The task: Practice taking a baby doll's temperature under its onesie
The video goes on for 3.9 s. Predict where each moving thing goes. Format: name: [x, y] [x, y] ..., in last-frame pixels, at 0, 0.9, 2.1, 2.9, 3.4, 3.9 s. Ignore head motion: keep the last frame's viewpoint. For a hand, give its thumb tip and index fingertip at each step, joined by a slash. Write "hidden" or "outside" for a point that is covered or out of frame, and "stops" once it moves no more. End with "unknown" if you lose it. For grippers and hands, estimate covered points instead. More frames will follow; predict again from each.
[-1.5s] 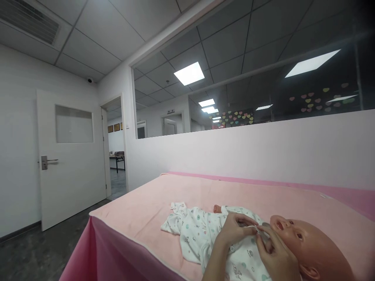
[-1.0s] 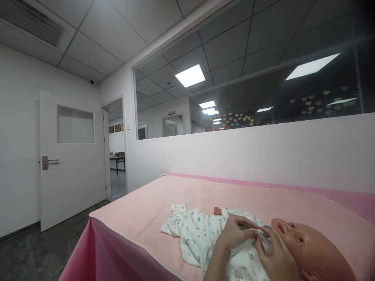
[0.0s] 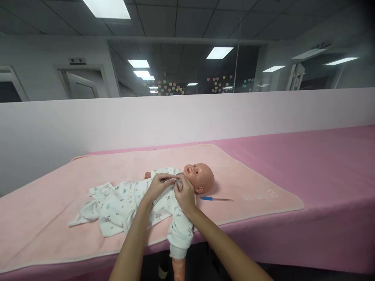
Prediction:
left hand: [176, 180]/[177, 178] [173, 180]/[175, 175] [154, 193]/[160, 188] [160, 194]/[162, 188] [160, 195]/[163, 188] [159, 195]/[158, 189]
right hand: [178, 183]/[174, 179] [177, 184]/[174, 182] [162, 192]/[161, 190] [166, 189]/[162, 190] stops

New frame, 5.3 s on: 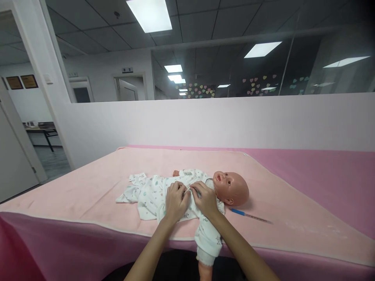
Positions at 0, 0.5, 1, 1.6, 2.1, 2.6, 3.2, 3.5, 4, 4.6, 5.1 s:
white patterned baby onesie: [165, 198] [166, 197] [168, 196] [168, 197] [169, 195] [168, 193] [170, 194] [172, 194] [170, 195] stops
left hand: [188, 190]/[188, 195] [173, 188]/[174, 201] [170, 187]/[175, 195] [171, 187]/[177, 193] [175, 191]/[177, 191] [178, 192]/[179, 192] [179, 194]/[181, 192] [180, 194]/[181, 194] [180, 195]/[181, 190] [179, 199]/[180, 194] [170, 204]/[175, 196]
right hand: [194, 189]/[190, 189] [194, 188]/[189, 188] [180, 200]/[176, 194] [181, 196]/[182, 196] [181, 192]/[182, 192] [181, 192]/[182, 192] [182, 190]/[183, 191] stops

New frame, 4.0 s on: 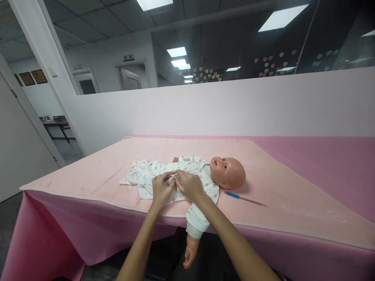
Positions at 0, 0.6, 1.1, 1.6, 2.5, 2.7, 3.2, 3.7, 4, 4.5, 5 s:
thermometer with blue cap: [246, 199] [246, 199] [246, 199] [246, 199] [246, 199] [244, 198] [250, 194] [241, 202] [291, 102] [231, 138] [214, 170]
left hand: [175, 179]/[176, 175] [174, 182]/[175, 178] [165, 187]/[170, 180] [178, 180]/[177, 176] [175, 180]/[177, 179] [174, 178]/[174, 179] stops
right hand: [177, 178]/[176, 175] [179, 177]/[178, 177] [178, 177]/[177, 177] [181, 174]/[179, 175] [213, 187]/[206, 183] [254, 198]/[248, 193] [262, 190]/[259, 192] [231, 193]/[238, 207] [249, 117]/[252, 136] [219, 127]/[216, 149] [228, 130]/[226, 151]

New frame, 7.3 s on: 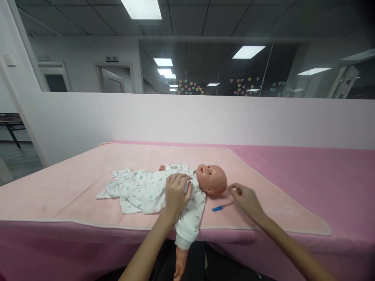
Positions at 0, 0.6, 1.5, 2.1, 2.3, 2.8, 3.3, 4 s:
right hand: [228, 188]/[227, 191] [192, 180]/[186, 175] [192, 180]/[187, 178] stops

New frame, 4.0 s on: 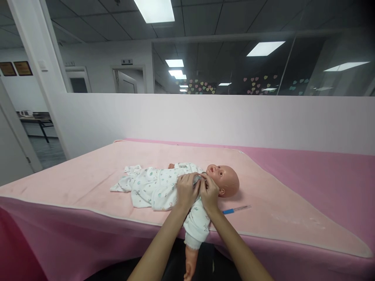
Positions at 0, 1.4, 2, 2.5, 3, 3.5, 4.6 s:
left hand: [199, 180]/[200, 176] [195, 179]/[197, 178] [195, 182]/[195, 180] [183, 184]/[186, 180] [182, 184]/[184, 183] [183, 182]/[185, 182] [170, 184]/[171, 185]
right hand: [204, 180]/[199, 176] [200, 180]/[197, 178] [199, 180]/[197, 178] [191, 182]/[185, 177] [189, 185]/[182, 182] [188, 181]/[185, 181] [191, 180]/[187, 180]

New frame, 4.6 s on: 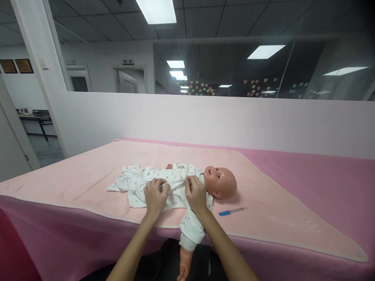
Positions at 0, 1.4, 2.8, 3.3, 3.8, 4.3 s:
left hand: [167, 185]/[168, 185] [165, 184]/[168, 184] [161, 184]/[164, 184] [187, 168]/[191, 167] [198, 177]/[198, 176] [186, 165]/[184, 170]
right hand: [189, 181]/[185, 181] [168, 186]/[166, 185] [196, 194]/[191, 199] [250, 215]/[249, 220] [254, 207]/[253, 214] [249, 209]/[247, 213]

